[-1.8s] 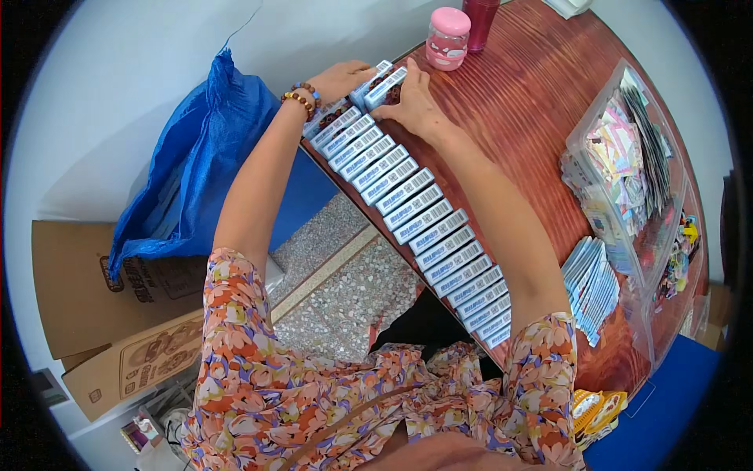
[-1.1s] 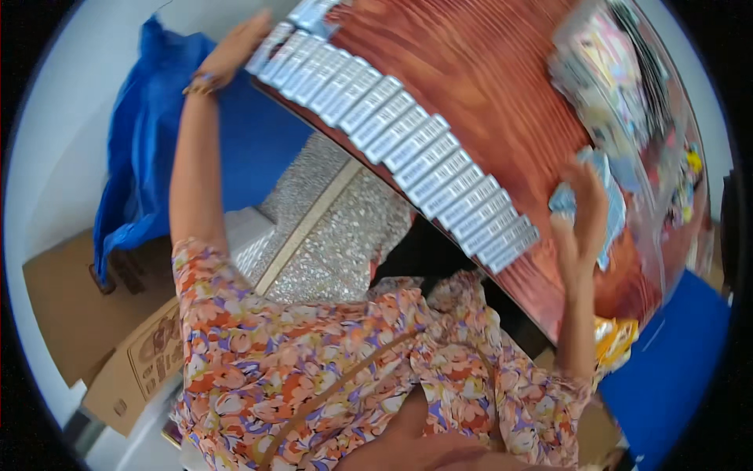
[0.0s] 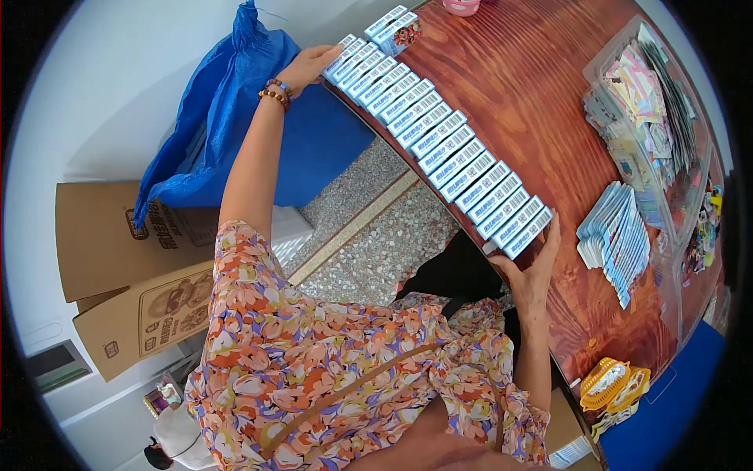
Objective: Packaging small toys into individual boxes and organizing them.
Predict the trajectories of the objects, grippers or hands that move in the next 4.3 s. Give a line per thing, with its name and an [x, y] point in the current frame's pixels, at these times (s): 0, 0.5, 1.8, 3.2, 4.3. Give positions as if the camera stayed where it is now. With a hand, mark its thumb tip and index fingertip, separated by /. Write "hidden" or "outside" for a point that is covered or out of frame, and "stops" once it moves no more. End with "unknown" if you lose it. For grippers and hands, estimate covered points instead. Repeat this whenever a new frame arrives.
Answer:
blue cartoon toy box: hidden hidden [637, 284] [598, 302] [577, 320]
left hand: [341, 49]/[342, 50] [334, 44]/[335, 44] [526, 217]/[560, 189] [583, 319]/[609, 279] [571, 323]/[593, 292]
right hand: [493, 258]/[552, 213] [500, 267]/[563, 219] [604, 277]/[633, 264] [604, 328]/[618, 320] [609, 314]/[605, 301]

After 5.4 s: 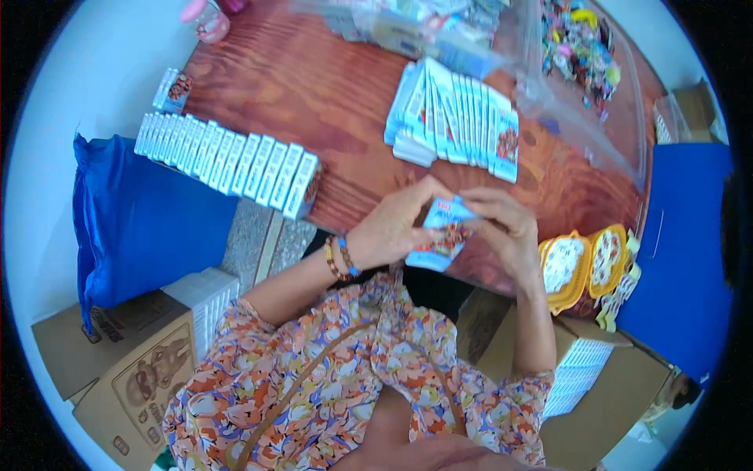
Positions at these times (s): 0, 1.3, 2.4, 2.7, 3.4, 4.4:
blue cartoon toy box: [442, 233] [405, 148] [414, 162] [416, 161] [425, 131] [459, 134]
pink and white card packet: hidden hidden [449, 15] [464, 1] [498, 22] [516, 121]
left hand: [444, 236]/[446, 204] [427, 191]/[387, 110] [426, 198]/[394, 123] [429, 197]/[399, 122] [444, 171]/[406, 107] [466, 173]/[441, 106]
right hand: [470, 224]/[464, 203] outside outside outside [507, 4]/[507, 3] [555, 138]/[561, 126]

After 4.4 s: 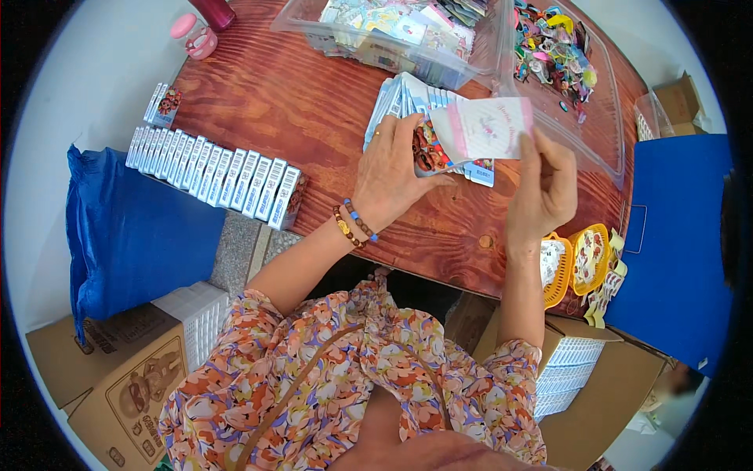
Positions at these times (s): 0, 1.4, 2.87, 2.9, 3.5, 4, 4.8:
blue cartoon toy box: [438, 144] [457, 239] [457, 228] [459, 223] [475, 215] [481, 222] [479, 242]
pink and white card packet: [491, 128] [459, 239] hidden hidden hidden hidden hidden
left hand: [446, 181]/[419, 117] [447, 266]/[455, 206] [451, 263]/[457, 198] [456, 260]/[456, 193] [463, 243]/[473, 182] [473, 257]/[470, 194] [472, 281]/[477, 216]
right hand: [529, 142]/[534, 130] [576, 109]/[577, 108] [533, 90]/[531, 90] [538, 83]/[536, 84] [506, 206]/[507, 202] [523, 211]/[517, 194] [548, 263]/[548, 252]

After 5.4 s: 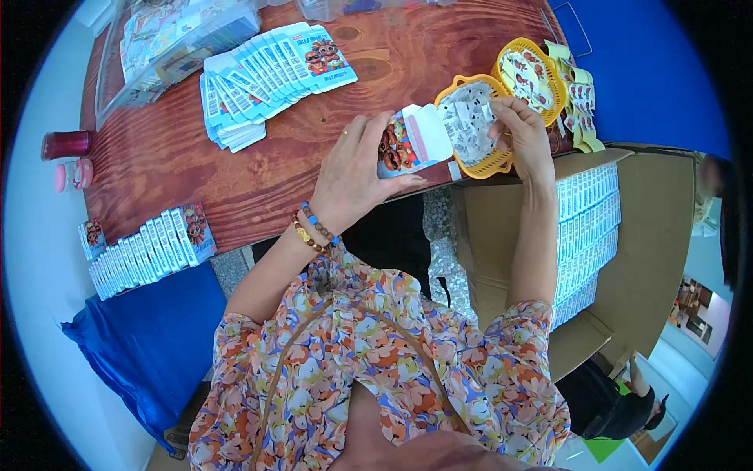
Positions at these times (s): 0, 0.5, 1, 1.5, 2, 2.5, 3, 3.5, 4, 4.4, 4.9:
blue cartoon toy box: [411, 141] [410, 138] [404, 134] [412, 132] [413, 135] [405, 134] [381, 124] [372, 126] [396, 163] [401, 167] [359, 134]
small white sachet: [484, 114] [428, 115] hidden hidden hidden hidden hidden hidden hidden hidden hidden
small white sachet: hidden hidden [472, 117] [474, 109] [430, 112] hidden hidden hidden hidden hidden hidden
yellow-backed sticker: hidden hidden hidden hidden hidden [514, 71] [387, 81] [392, 86] [390, 115] [390, 122] [383, 97]
yellow-backed sticker: hidden hidden hidden hidden hidden [524, 82] [404, 108] [425, 91] [424, 106] [528, 74] hidden
left hand: [415, 184]/[387, 114] [412, 173]/[390, 112] [406, 171]/[378, 109] [410, 168]/[386, 106] [413, 165]/[392, 105] [408, 170]/[378, 109] [386, 158]/[351, 102] [378, 161]/[339, 104] [395, 232]/[407, 134] [397, 211]/[400, 124] [373, 174]/[335, 110]
right hand: [494, 104]/[487, 104] [440, 131]/[435, 122] [476, 116]/[478, 117] [486, 110]/[489, 111] [431, 140]/[427, 126] [528, 79]/[526, 77] [414, 102]/[422, 96] [433, 80]/[426, 74] [426, 90]/[414, 87] [528, 73]/[529, 65] [399, 95]/[400, 97]

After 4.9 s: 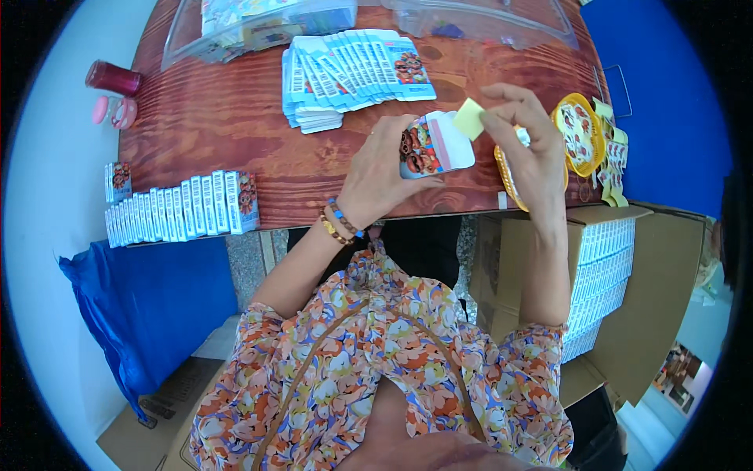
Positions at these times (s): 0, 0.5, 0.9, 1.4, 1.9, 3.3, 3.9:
blue cartoon toy box: [432, 146] [416, 123] [415, 141] [397, 168] [397, 183] [388, 196] [388, 199]
left hand: [435, 186]/[416, 119] [437, 155]/[391, 95] [407, 155]/[393, 108] [391, 178]/[391, 140] [392, 187]/[383, 143] [390, 204]/[386, 146] [389, 198]/[388, 160]
right hand: [485, 120]/[483, 122] [456, 147]/[459, 121] [442, 143]/[432, 119] [434, 149]/[427, 115] [429, 152]/[415, 136] [416, 169]/[406, 158] [417, 179]/[404, 164]

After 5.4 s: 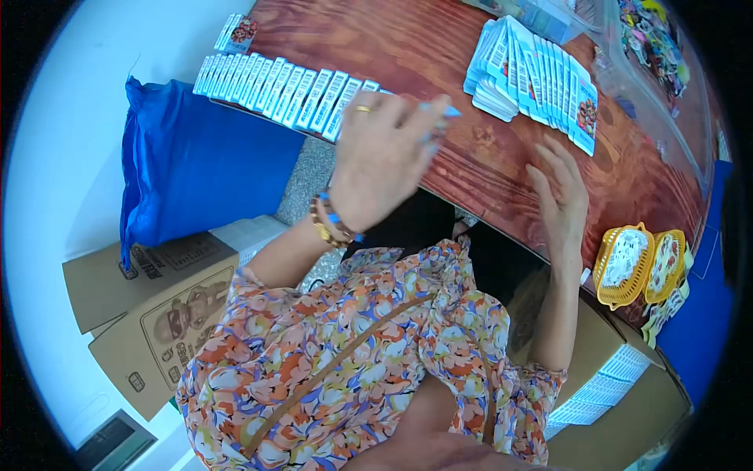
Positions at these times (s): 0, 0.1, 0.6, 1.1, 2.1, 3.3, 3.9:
blue cartoon toy box: [438, 115] [409, 105] [411, 92] [251, 23] [261, 33] stops
blue cartoon toy box: [585, 117] [585, 117] [586, 118] [581, 116] [534, 179] [525, 191] [521, 209]
left hand: [430, 144]/[445, 106] [404, 132]/[418, 96] [402, 98]/[409, 52] [246, 29]/[249, 10] [515, 160]/[532, 135] [501, 190]/[508, 131] [503, 208]/[522, 167]
right hand: [533, 173]/[542, 146] [535, 157]/[555, 123] [574, 150]/[579, 118] [583, 150]/[578, 116] [586, 175]/[598, 154] [548, 186]/[548, 171] [562, 178]/[554, 173]

